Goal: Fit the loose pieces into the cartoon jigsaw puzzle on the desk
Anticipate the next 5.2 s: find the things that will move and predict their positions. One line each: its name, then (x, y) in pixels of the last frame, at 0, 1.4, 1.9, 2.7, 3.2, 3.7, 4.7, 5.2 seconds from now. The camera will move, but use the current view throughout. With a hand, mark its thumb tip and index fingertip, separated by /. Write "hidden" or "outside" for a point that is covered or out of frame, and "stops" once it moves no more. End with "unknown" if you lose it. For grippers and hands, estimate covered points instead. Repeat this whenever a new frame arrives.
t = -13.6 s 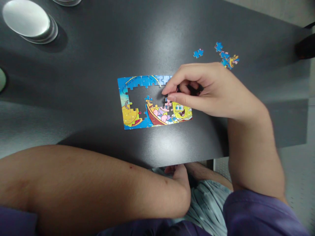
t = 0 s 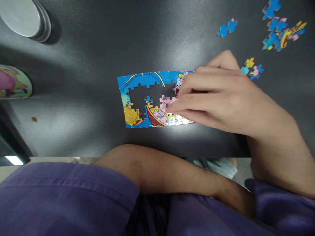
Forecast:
turquoise and yellow jigsaw piece: (248, 66) (248, 66) (247, 64) (281, 118) (287, 102) (285, 111) (266, 79) (252, 54)
right hand: (173, 107)/(171, 113) (286, 8)/(309, 11) (230, 77)/(245, 64) (274, 111)/(275, 109) (298, 88)/(302, 74) (302, 93)/(301, 79) unknown

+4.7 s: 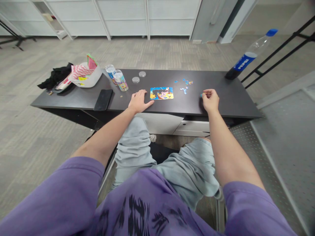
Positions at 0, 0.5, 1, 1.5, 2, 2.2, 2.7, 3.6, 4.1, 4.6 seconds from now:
turquoise and yellow jigsaw piece: (188, 87) (181, 83) (173, 76) hidden hidden hidden hidden hidden hidden (155, 94)
left hand: (153, 101)/(148, 92) (153, 101)/(149, 92) (155, 102)/(150, 92) (154, 102)/(148, 92) (152, 101)/(147, 92) (152, 101)/(147, 92) (152, 101)/(148, 92) (151, 66)/(154, 75) (161, 68)/(154, 77) (161, 72)/(154, 77)

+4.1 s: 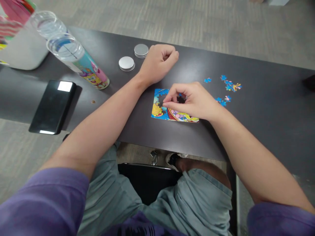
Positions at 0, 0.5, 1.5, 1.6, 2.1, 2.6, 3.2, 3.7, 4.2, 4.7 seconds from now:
turquoise and yellow jigsaw piece: hidden (162, 106) (163, 98) (163, 97) (166, 96) (165, 93) (157, 103) (158, 101) stops
left hand: (187, 42)/(165, 62) (182, 52)/(166, 64) (183, 56)/(169, 66) (184, 53)/(169, 66) (188, 50)/(168, 62) (181, 51)/(169, 64) (183, 53)/(171, 66) (192, 51)/(171, 67) (192, 52)/(169, 68) (188, 62)/(168, 74)
right hand: (164, 106)/(167, 105) (164, 110)/(165, 109) (160, 96)/(158, 95) (159, 94)/(161, 94) (162, 101)/(165, 96) (160, 103)/(160, 91) (158, 105)/(160, 104) (158, 104)/(161, 103) (178, 76)/(185, 76) (229, 91)/(239, 85)

